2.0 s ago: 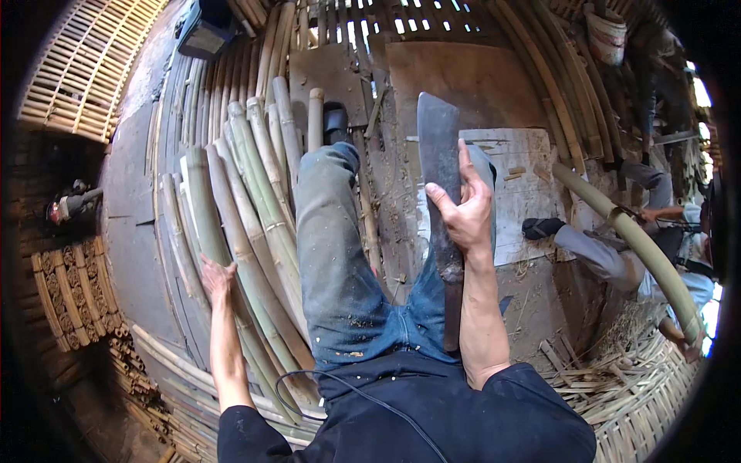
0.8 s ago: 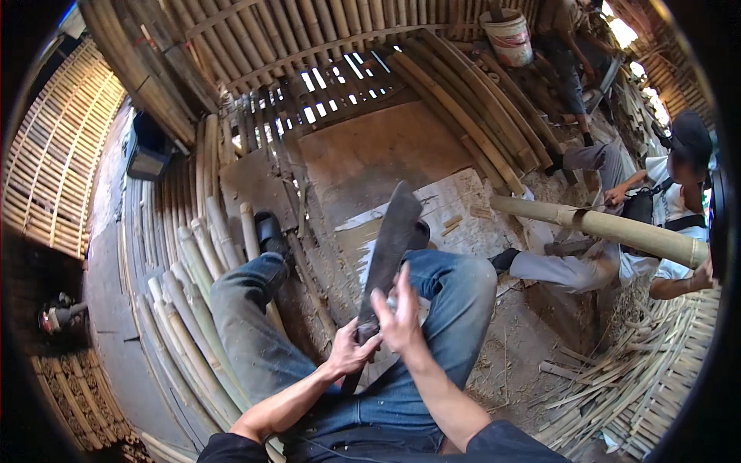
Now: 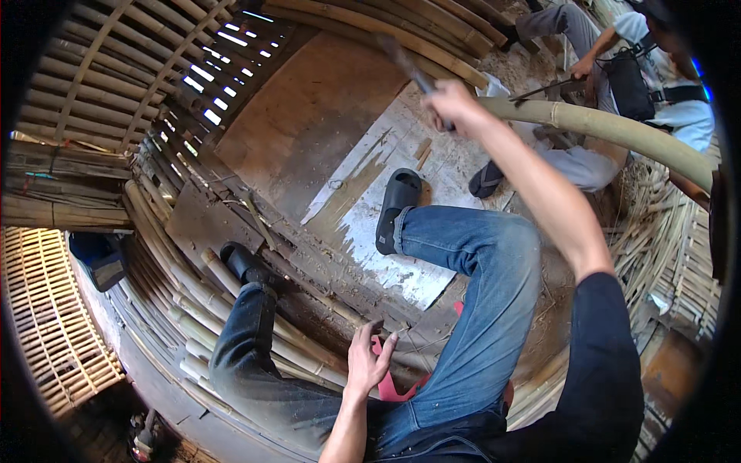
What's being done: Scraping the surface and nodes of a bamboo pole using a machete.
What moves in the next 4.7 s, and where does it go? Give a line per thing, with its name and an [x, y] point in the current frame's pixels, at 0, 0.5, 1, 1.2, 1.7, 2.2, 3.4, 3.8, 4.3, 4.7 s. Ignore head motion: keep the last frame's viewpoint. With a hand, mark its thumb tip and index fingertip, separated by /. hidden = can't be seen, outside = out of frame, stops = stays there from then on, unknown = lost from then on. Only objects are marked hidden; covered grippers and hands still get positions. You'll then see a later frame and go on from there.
machete: [419, 79] [436, 69] [427, 84] [427, 103] [414, 132] [405, 152] [420, 137] [446, 87] [471, 283] [380, 364]
pale green grooved bamboo pole: [382, 32] [380, 39] [363, 48] [349, 70] [339, 106] [309, 138] [327, 125] [49, 217] [175, 294] [302, 309]
left hand: [393, 336]/[378, 323] [383, 339]/[370, 330] [387, 337]/[372, 328] [384, 339]/[371, 330] [389, 338]/[374, 329] [342, 251]/[327, 241] [314, 124]/[310, 115] [61, 218]/[55, 215] [140, 459]/[134, 453] [241, 447]/[239, 430]
right hand: [422, 107]/[422, 108] [441, 82]/[444, 88] [447, 95]/[449, 103] [440, 116]/[444, 125] [429, 145]/[435, 150] [434, 188]/[430, 185] [435, 203]/[433, 186] [419, 172]/[428, 146] [457, 384]/[459, 328] [425, 415]/[430, 390]

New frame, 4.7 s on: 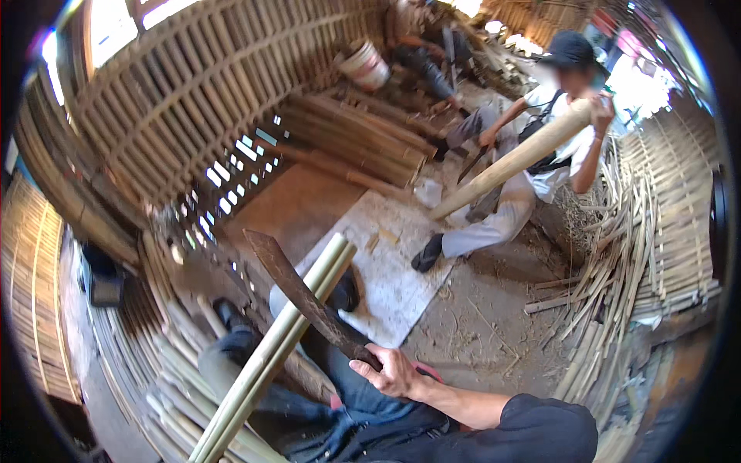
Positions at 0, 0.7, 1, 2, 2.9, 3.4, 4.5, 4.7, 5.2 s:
machete: [315, 310] [316, 335] [322, 322] [337, 301] [328, 306] [326, 304] [316, 303] [284, 352] [341, 290]
pale green grooved bamboo pole: [272, 351] [281, 363] [279, 371] [273, 363] [237, 352] [238, 355] [264, 365] [265, 361] [242, 361]
left hand: [184, 458]/[188, 448] outside/[206, 458] [200, 461]/[208, 451] [205, 448]/[212, 444] [227, 403]/[192, 394] [224, 403]/[199, 395] [247, 416]/[224, 403] [247, 414]/[227, 404] [244, 409]/[233, 402]
right hand: [351, 365]/[359, 357] [330, 362]/[355, 351] [317, 340]/[328, 322] [327, 314]/[332, 270] [323, 318]/[322, 275] [327, 318]/[324, 278] [313, 316]/[314, 273] [297, 366]/[280, 326] [333, 295]/[335, 261]

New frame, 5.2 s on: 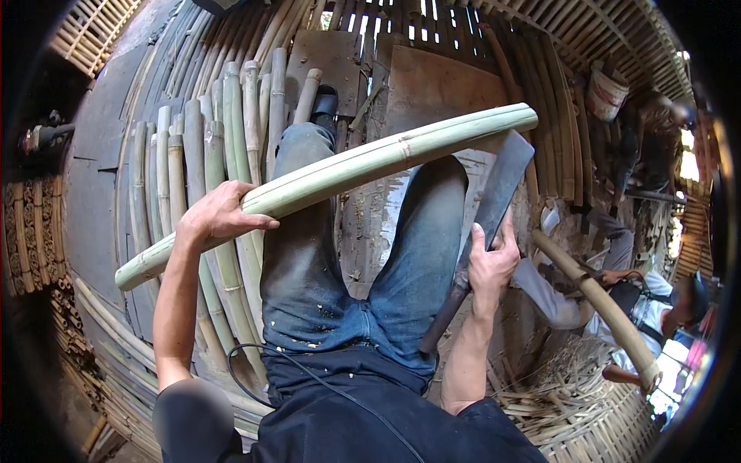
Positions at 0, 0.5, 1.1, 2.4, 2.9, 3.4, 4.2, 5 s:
machete: [484, 231] [462, 225] [358, 236] [355, 211] [370, 243] [341, 265] [341, 253] [334, 234]
pale green grooved bamboo pole: [324, 179] [329, 183] [335, 203] [332, 188] [338, 197] [329, 217] [336, 208] [332, 210]
left hand: [276, 228]/[262, 203] [275, 246]/[266, 211] [262, 288]/[257, 265] [264, 287]/[264, 256] [267, 281]/[263, 236] [252, 284]/[259, 239] [257, 281]/[258, 243] [266, 286]/[272, 231]
right hand: [476, 227]/[506, 207] [447, 257]/[469, 232] [372, 262]/[362, 243] [326, 234]/[301, 202] [307, 255]/[280, 223] [278, 280]/[254, 246] [291, 260]/[265, 226] [314, 246]/[285, 222]

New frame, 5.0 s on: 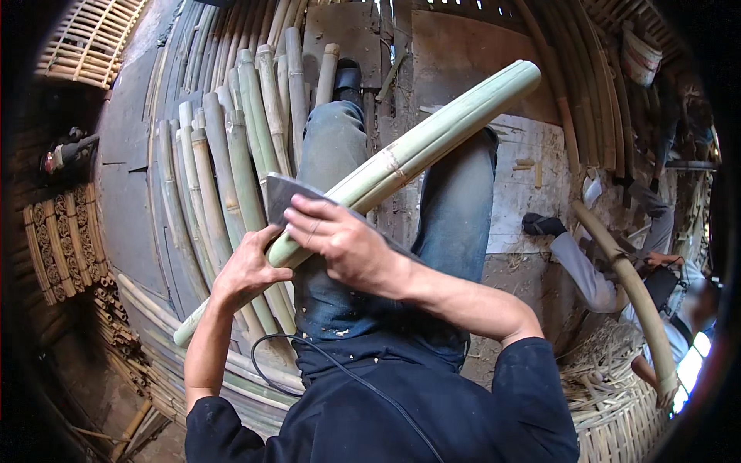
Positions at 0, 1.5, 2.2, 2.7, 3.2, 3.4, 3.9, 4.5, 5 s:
machete: [353, 222] [384, 150] [385, 219] [376, 227] [408, 241] [407, 240] [420, 242] [414, 239] [422, 235]
pale green grooved bamboo pole: [353, 193] [337, 261] [361, 283] [356, 320] [330, 331] [464, 400] [444, 158] [306, 144] [311, 110]
left hand: [290, 277]/[293, 220] [291, 277]/[291, 211] [296, 273]/[298, 219] [290, 269]/[300, 231] [286, 269]/[295, 230] [287, 273]/[290, 229] [257, 285]/[240, 264] [259, 216]/[246, 219] [278, 184]/[264, 181]
right hand: [334, 236]/[300, 215] [389, 196]/[363, 165] [369, 218]/[339, 187] [357, 227]/[326, 198] [365, 234]/[331, 206] [351, 239]/[320, 213] [373, 231]/[345, 190] [383, 188]/[371, 162] [392, 186]/[391, 178]

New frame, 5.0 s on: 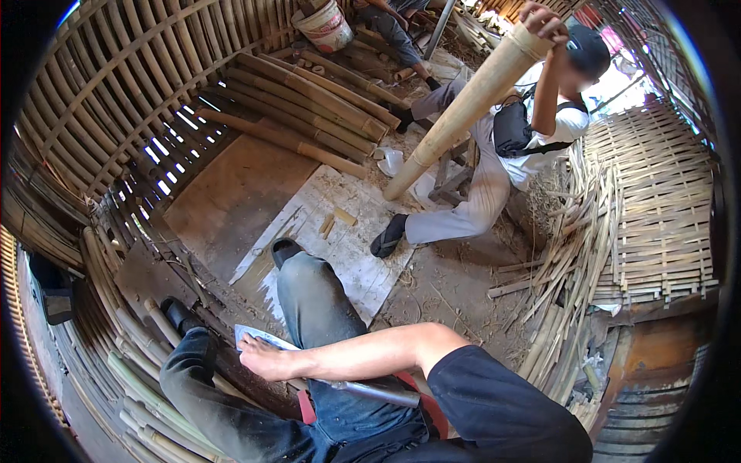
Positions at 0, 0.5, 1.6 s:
machete: [310, 368] [311, 366] [291, 339]
left hand: [218, 420]/[211, 425] [181, 406]/[169, 408] [323, 365]/[318, 351]
right hand: [256, 366]/[251, 361] [254, 356]/[248, 348] [250, 304]/[240, 287]

